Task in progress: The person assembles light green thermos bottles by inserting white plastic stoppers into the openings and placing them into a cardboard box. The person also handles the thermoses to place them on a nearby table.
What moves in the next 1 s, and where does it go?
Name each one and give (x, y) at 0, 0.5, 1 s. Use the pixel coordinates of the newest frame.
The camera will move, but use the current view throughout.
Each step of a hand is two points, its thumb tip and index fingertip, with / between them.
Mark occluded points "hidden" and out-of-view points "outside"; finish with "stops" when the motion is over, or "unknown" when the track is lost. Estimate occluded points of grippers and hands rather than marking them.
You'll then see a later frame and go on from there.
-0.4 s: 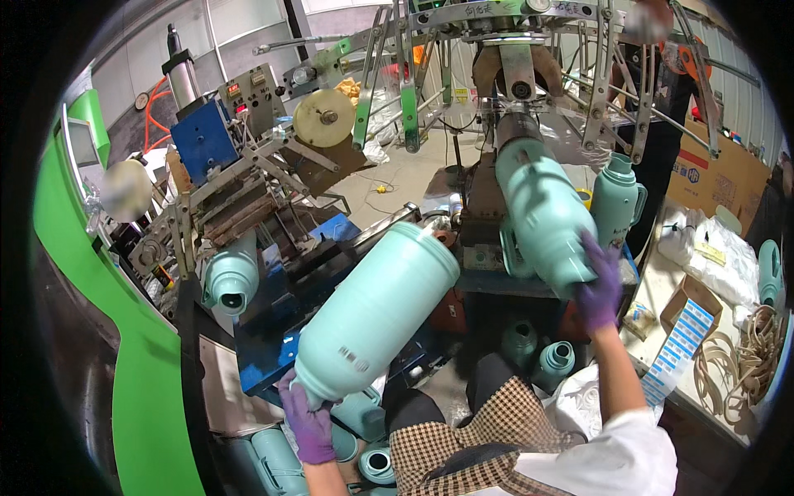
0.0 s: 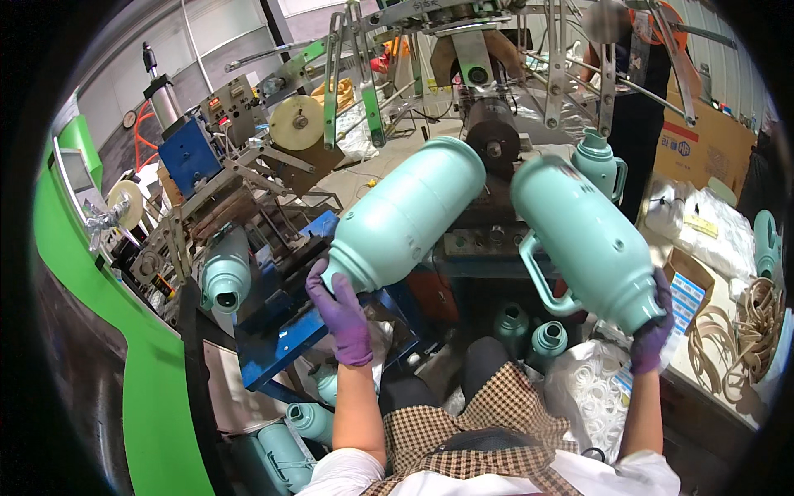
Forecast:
light green thermos bottle: (403, 216) (362, 306) (402, 343)
light green thermos bottle: (586, 242) (501, 162) (499, 133)
left hand: (332, 277)/(320, 265) (309, 386)/(300, 374) (343, 411)/(332, 399)
right hand: (649, 296)/(647, 275) (525, 211)/(535, 169) (512, 154)/(528, 142)

